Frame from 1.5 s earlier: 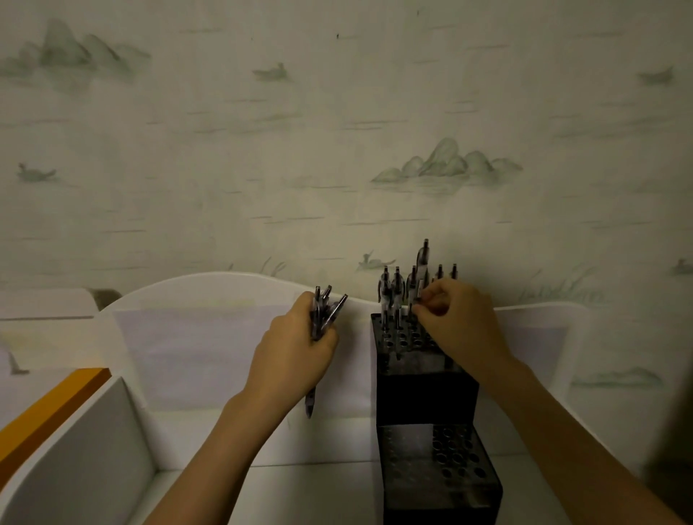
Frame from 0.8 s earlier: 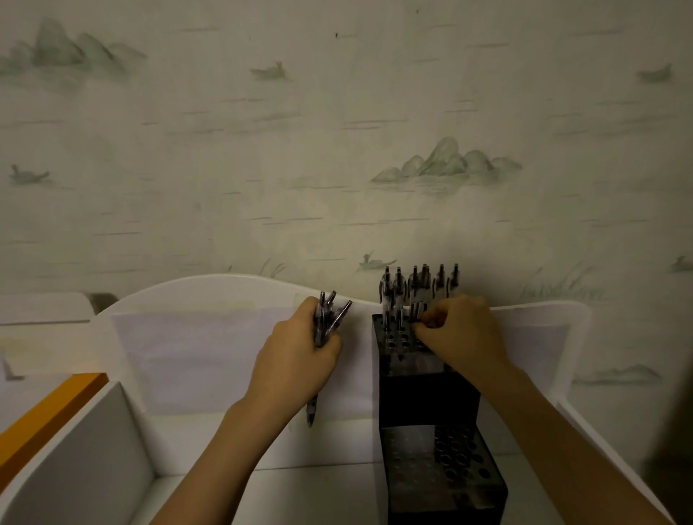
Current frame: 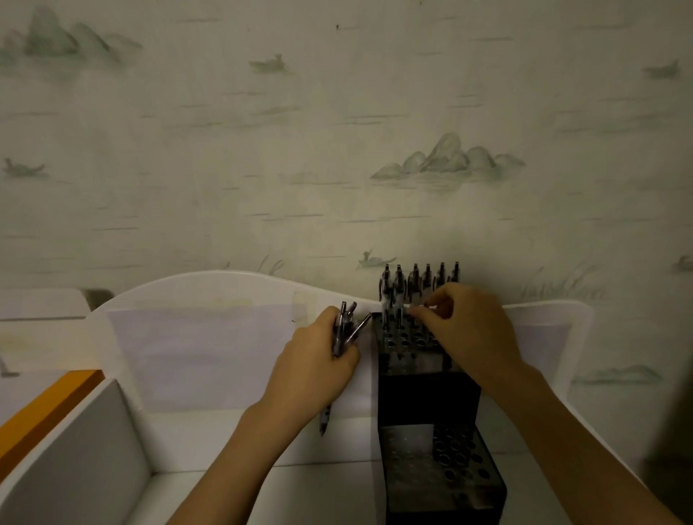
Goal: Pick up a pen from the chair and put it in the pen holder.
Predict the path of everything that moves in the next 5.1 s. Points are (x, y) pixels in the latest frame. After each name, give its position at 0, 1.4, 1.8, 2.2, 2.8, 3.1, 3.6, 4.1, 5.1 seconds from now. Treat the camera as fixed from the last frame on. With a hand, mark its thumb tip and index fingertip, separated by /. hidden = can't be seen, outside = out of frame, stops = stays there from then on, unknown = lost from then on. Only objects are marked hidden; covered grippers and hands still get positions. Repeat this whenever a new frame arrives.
small bunch of black pens: (340, 342) (354, 346) (356, 346) (363, 338) (384, 343) (387, 347) (381, 342) (373, 343) (359, 334)
black click pen: (356, 332) (448, 276) (433, 296) (427, 298) hidden hidden hidden hidden hidden
black click pen: hidden hidden hidden hidden (394, 333) (398, 337) (428, 319) (477, 280) (442, 296)
left hand: (352, 342)/(348, 340) (371, 342)/(363, 341) (372, 343)/(364, 342) (381, 333)/(377, 328) (399, 348)/(392, 336) (411, 351)/(400, 332) (409, 343)/(404, 333) (396, 339)/(391, 337) (374, 336)/(363, 339)
right hand: (410, 306)/(424, 305) (452, 256)/(454, 252) (431, 280)/(437, 277) (428, 289)/(436, 285) (397, 345)/(400, 333) (406, 344)/(403, 336) (461, 296)/(453, 294) (484, 276)/(483, 270) (444, 293)/(445, 290)

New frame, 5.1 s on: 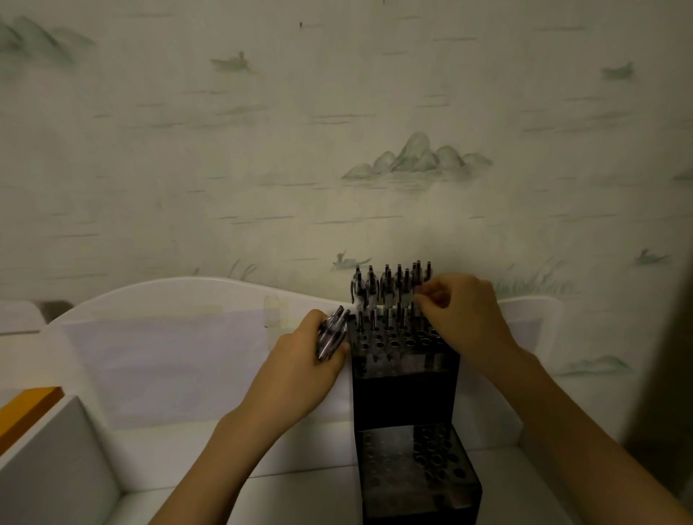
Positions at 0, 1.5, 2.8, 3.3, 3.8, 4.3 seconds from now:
small bunch of black pens: (330, 338) (360, 348) (343, 334) (350, 334) hidden hidden
black click pen: hidden (385, 328) (431, 298) (431, 298) hidden hidden
black click pen: hidden hidden hidden (362, 326) (389, 274) (369, 288)
left hand: (346, 339)/(334, 344) (383, 356)/(368, 347) (354, 337)/(354, 344) (365, 338)/(366, 345) (329, 315)/(330, 324) (313, 317)/(319, 322)
right hand: (416, 293)/(417, 290) (393, 323)/(391, 317) (430, 281)/(442, 262) (363, 336)/(360, 328) (405, 246)/(408, 242) (372, 263)/(375, 261)

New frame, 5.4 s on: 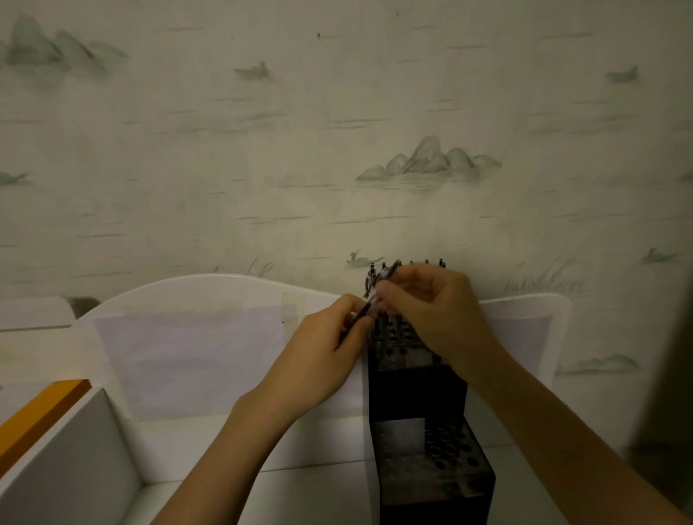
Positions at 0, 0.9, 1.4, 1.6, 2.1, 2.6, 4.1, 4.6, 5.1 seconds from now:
black click pen: (369, 300) (396, 289) (394, 322) hidden hidden hidden hidden hidden hidden
left hand: (370, 314)/(376, 319) (354, 330)/(348, 294) (353, 334)/(346, 299) (350, 344)/(343, 309) (223, 469)/(202, 419) outside outside outside outside
right hand: (379, 285)/(378, 283) (393, 268)/(401, 269) (389, 294)/(398, 284) (384, 311)/(391, 280) (252, 476)/(251, 405) outside outside outside outside

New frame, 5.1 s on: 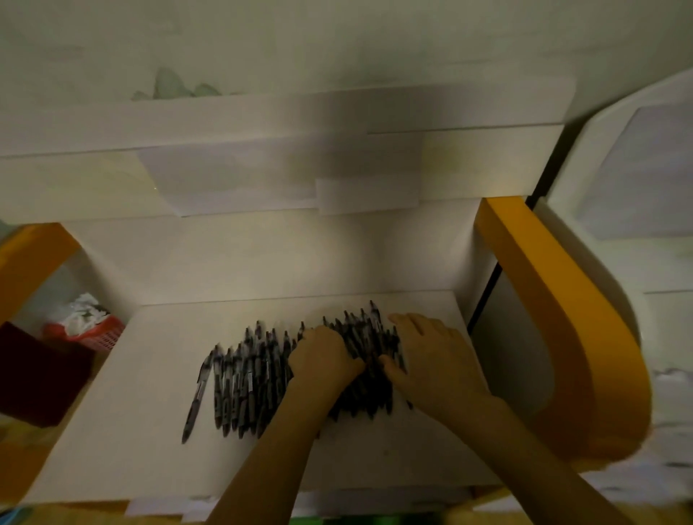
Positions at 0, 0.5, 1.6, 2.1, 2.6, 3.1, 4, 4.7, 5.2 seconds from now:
large bunch of black pens: (337, 368) (342, 365) (339, 349) (317, 313) (327, 286) (606, 250) hidden outside outside
left hand: (366, 358)/(327, 350) (367, 372)/(324, 337) (352, 346)/(330, 343) (327, 327)/(320, 319) (358, 293)/(350, 292) (600, 259)/(589, 221) outside outside outside
right hand: (379, 353)/(391, 311) (382, 351)/(393, 311) (378, 336)/(384, 302) (375, 322)/(382, 299) (404, 296)/(421, 255) outside unknown

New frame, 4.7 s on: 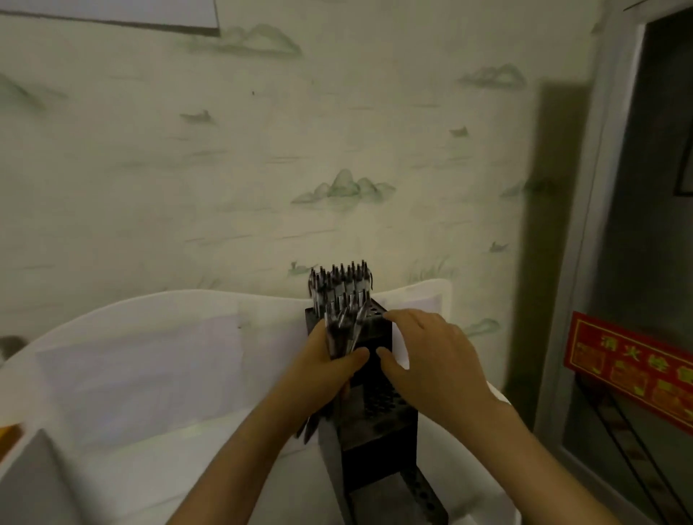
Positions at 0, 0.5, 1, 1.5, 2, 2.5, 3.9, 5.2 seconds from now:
large bunch of black pens: (341, 346) (334, 355) (322, 342) (304, 340) (301, 336) (303, 338) (297, 340) (324, 350)
black click pen: hidden (345, 331) (333, 319) (361, 262) (347, 273) (344, 295) hidden hidden
left hand: (367, 345)/(360, 327) (355, 349)/(350, 318) (341, 338)/(335, 313) (321, 331)/(319, 316) (315, 328)/(315, 317) (318, 327)/(317, 313) (312, 325)/(316, 319) (334, 353)/(350, 354)
right hand: (377, 352)/(386, 320) (350, 324)/(350, 322) (340, 306)/(336, 308) (366, 246)/(367, 243) (348, 252)/(350, 251) (340, 286)/(345, 283) (358, 254)/(360, 252) (339, 332)/(334, 323)

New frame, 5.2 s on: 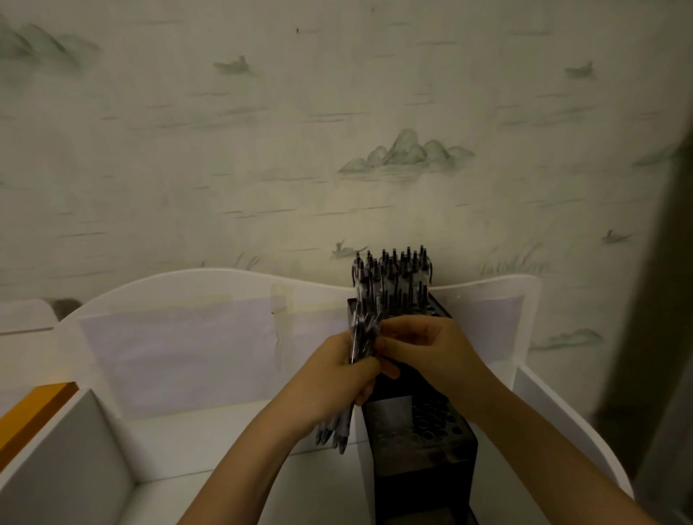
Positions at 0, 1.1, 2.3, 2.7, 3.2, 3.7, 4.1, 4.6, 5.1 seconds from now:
large bunch of black pens: (356, 363) (337, 348) (357, 331) (351, 331) (344, 333) (344, 331) (346, 335) (324, 332) (317, 323)
black click pen: (371, 338) (426, 272) hidden hidden hidden hidden hidden hidden hidden
black click pen: hidden hidden (376, 323) (451, 250) (436, 271) (428, 286) hidden hidden hidden
black click pen: hidden hidden hidden hidden hidden hidden (356, 326) (386, 259) (371, 278)
left hand: (369, 365)/(387, 374) (371, 348)/(352, 353) (380, 335)/(368, 328) (368, 330)/(355, 339) (360, 327)/(347, 341) (361, 326)/(351, 339) (365, 329)/(357, 338) (343, 331)/(331, 341) (322, 324)/(334, 323)
right hand: (378, 340)/(373, 328) (427, 245)/(431, 238) (383, 306)/(380, 309) (462, 226)/(454, 228) (437, 250)/(437, 253) (425, 274)/(437, 260) (353, 331)/(357, 325) (398, 244)/(398, 237) (375, 260)/(378, 254)

